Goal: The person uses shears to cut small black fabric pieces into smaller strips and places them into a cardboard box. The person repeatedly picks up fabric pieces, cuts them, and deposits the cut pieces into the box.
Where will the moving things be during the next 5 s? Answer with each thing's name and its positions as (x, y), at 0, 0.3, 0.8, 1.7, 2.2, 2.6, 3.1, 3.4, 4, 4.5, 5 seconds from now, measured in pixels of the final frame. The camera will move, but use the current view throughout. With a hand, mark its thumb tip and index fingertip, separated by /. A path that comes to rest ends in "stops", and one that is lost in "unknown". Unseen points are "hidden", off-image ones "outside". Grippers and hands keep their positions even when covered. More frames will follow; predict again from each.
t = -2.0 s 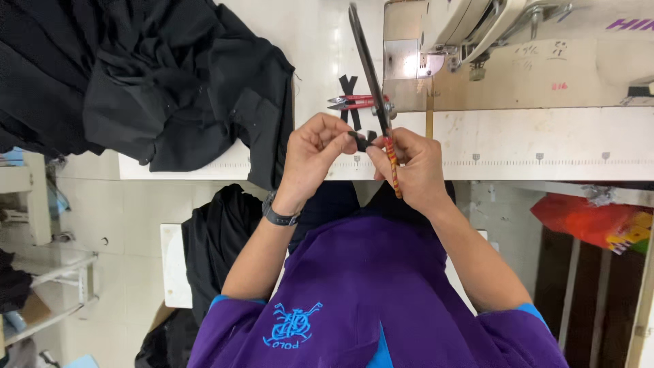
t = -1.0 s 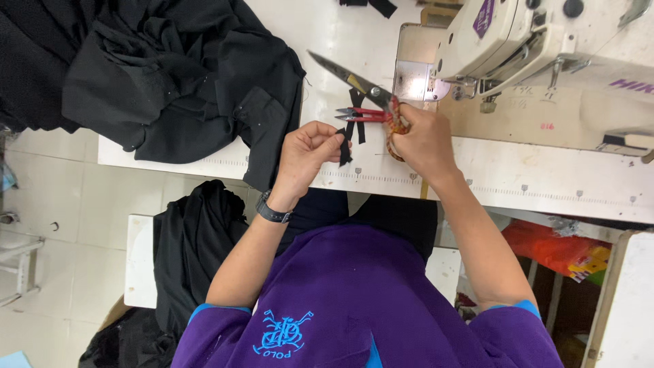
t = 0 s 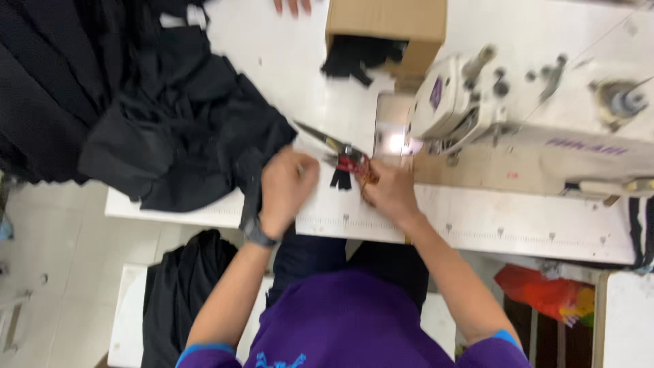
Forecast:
large shears with orange wrapped handles: (345, 153) (379, 159) (412, 200) (423, 215) (418, 196) (377, 166) (355, 164) (343, 158) (352, 230) (344, 226) (340, 221)
red thread snips: (345, 164) (350, 145) stops
small black fabric piece: hidden hidden hidden (369, 61) (367, 140) (359, 206) (351, 207) (347, 206) (320, 168) stops
left hand: (313, 159)/(313, 157) (359, 186)/(351, 158) (358, 95)/(357, 94) (365, 61)/(358, 71) (364, 116)/(361, 127) (353, 184)/(355, 194) (355, 205)/(362, 206) (345, 207)/(349, 201) (319, 172)/(317, 158) (324, 172)/(317, 156) (321, 171)/(310, 151)
right hand: (361, 175)/(368, 174) (374, 185)/(386, 185) (398, 225)/(407, 224) (407, 242)/(418, 246) (395, 222)/(408, 208) (366, 199)/(374, 183) (359, 191)/(374, 199) (350, 190)/(367, 190) (353, 265)/(339, 249) (342, 250)/(331, 239) (336, 240)/(344, 251)

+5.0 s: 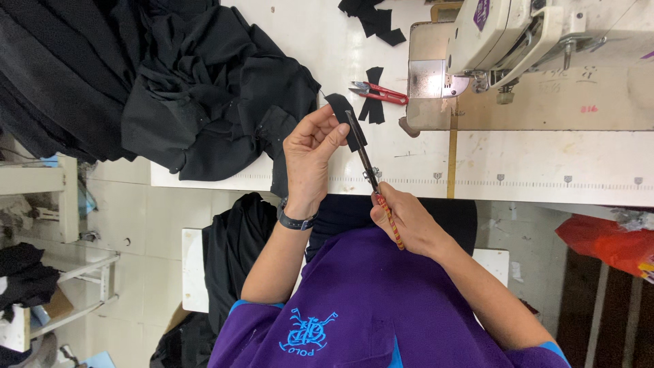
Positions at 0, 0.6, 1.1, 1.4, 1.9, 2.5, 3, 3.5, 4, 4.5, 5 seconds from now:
large shears with orange wrapped handles: (373, 181) (371, 180) (373, 180) (374, 179) (379, 190) (388, 136) (401, 127) (378, 146) (389, 137) (380, 194) (379, 195)
small black fabric piece: (346, 120) (345, 122) (345, 120) (345, 123) (347, 127) (371, 153) (380, 160) (378, 166) (372, 152) (346, 124) (353, 120)
left hand: (347, 128)/(334, 106) (346, 129)/(334, 108) (347, 129)/(336, 111) (347, 129)/(338, 113) (337, 122)/(334, 113) (367, 152)/(366, 141) (370, 179)/(374, 148) (372, 180)/(378, 156) (371, 150)/(370, 144) (341, 121)/(338, 116) (348, 115)/(346, 110)
right hand: (369, 201)/(380, 212) (368, 201)/(382, 218) (366, 205)/(383, 221) (368, 204)/(386, 220) (377, 214)/(384, 228) (380, 175)/(385, 166) (395, 156)/(398, 157) (395, 166)/(405, 169) (398, 171)/(410, 172) (382, 222)/(377, 228) (382, 221)/(377, 228)

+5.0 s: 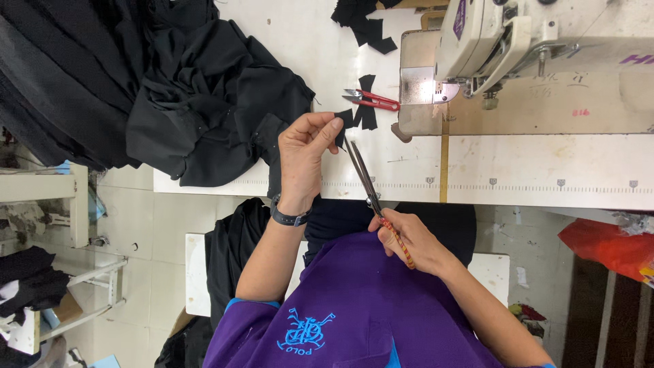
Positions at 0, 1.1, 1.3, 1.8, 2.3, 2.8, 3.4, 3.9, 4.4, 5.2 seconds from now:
large shears with orange wrapped handles: (373, 198) (371, 172) (371, 171) (370, 175) (371, 180) (414, 139) (382, 117) (394, 116) (384, 117) (371, 88)
small black fabric piece: (343, 126) (360, 148) (361, 148) (358, 150) (354, 145) (350, 150) (363, 157) (367, 155) (369, 159) (340, 146)
left hand: (338, 120)/(336, 116) (351, 140)/(352, 139) (353, 143)/(354, 142) (352, 142)/(353, 142) (345, 135)/(347, 135) (340, 142)/(338, 141) (360, 152)/(360, 149) (357, 147)/(358, 144) (364, 152)/(366, 148) (345, 140)/(342, 136)
right hand: (375, 223)/(371, 231) (368, 199)/(367, 206) (367, 201)/(372, 212) (367, 201)/(375, 217) (370, 205)/(373, 218) (383, 174)/(391, 159) (367, 161)/(373, 152) (378, 159)/(382, 158) (372, 159)/(376, 159) (386, 111)/(399, 115)

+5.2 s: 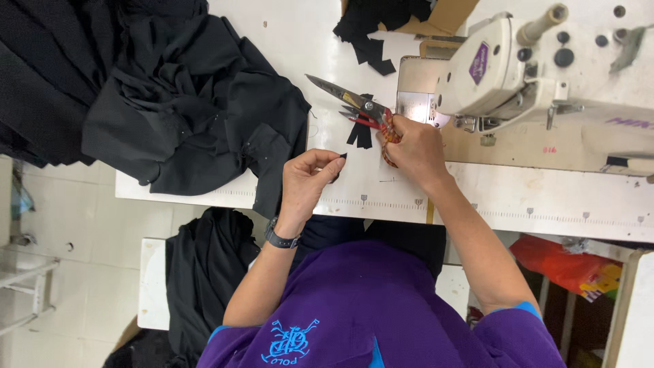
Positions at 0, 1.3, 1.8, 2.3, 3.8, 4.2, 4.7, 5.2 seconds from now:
large shears with orange wrapped handles: (370, 109) (410, 141) (439, 190) (437, 188) (429, 194) (434, 163) (393, 136) (391, 149)
small black fabric piece: hidden hidden hidden hidden (364, 19) (378, 84) (376, 178) (361, 184)
left hand: (344, 160)/(340, 156) (360, 73)/(362, 69) (390, 54)/(388, 50) (385, 26)/(386, 18) (358, 13)/(364, 1) (373, 68)/(376, 50) (361, 170)/(364, 148) (359, 179)/(358, 177)
right hand: (383, 133)/(395, 139) (401, 168)/(413, 172) (424, 217)/(435, 222) (419, 214)/(430, 210) (412, 223)/(434, 234) (407, 194)/(423, 181) (384, 176)/(392, 178) (380, 191)/(392, 181)

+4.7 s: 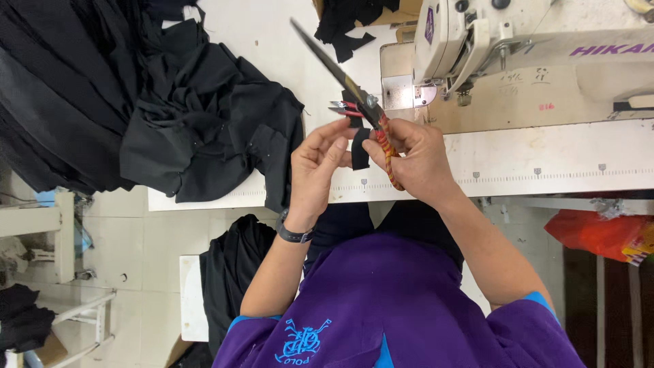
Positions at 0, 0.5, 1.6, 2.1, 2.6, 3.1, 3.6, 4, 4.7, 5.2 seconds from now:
large shears with orange wrapped handles: (367, 105) (368, 119) (360, 178) (354, 175) (354, 176) (357, 178) (359, 182) (362, 185) (382, 122) (381, 125)
small black fabric piece: (360, 148) (350, 159) (330, 117) (326, 121) (327, 123) (330, 125) (328, 124) (326, 125) (361, 154) (364, 159)
left hand: (346, 143)/(345, 123) (348, 154)/(347, 153) (327, 118)/(319, 102) (322, 121)/(312, 104) (321, 123)/(312, 107) (321, 122)/(316, 113) (322, 125)/(319, 118) (314, 122)/(311, 118) (360, 164)/(353, 143) (350, 167)/(350, 148)
right hand: (365, 144)/(374, 145) (365, 159)/(375, 148) (359, 204)/(351, 194) (353, 203)/(354, 201) (352, 204)/(360, 210) (354, 206)/(370, 216) (354, 207)/(372, 217) (362, 217)/(368, 217) (370, 161)/(372, 160) (384, 149)/(391, 156)

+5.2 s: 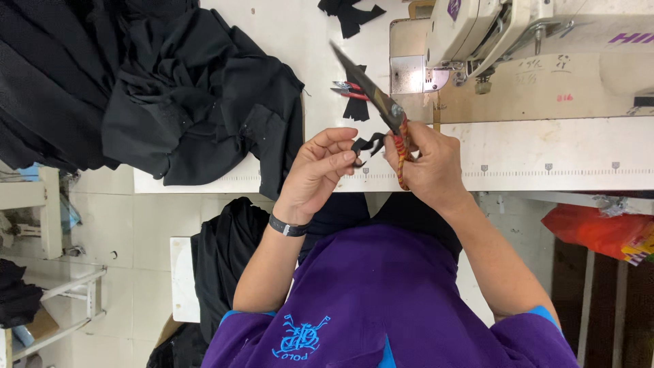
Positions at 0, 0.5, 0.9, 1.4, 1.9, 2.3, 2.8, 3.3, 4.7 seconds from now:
large shears with orange wrapped handles: (388, 110) (377, 125) (377, 138) (394, 115) (367, 135) (392, 141) (353, 184) (358, 162) (360, 159)
small black fabric piece: (368, 146) (371, 153) (375, 154) (373, 152) (366, 161) (327, 125) (319, 107) (343, 117) (347, 132)
left hand: (352, 155)/(353, 133) (357, 148)/(364, 136) (372, 152)/(363, 128) (366, 164)/(356, 132) (368, 159)/(366, 147) (327, 124)/(325, 117) (320, 105)/(314, 97) (338, 118)/(333, 111) (346, 126)/(340, 123)
right hand: (390, 136)/(397, 144) (384, 153)/(397, 160) (383, 163)/(390, 162) (381, 154)/(384, 153) (370, 158)/(381, 158) (379, 186)/(383, 175) (357, 214)/(354, 219) (361, 196)/(352, 192) (359, 190)/(370, 203)

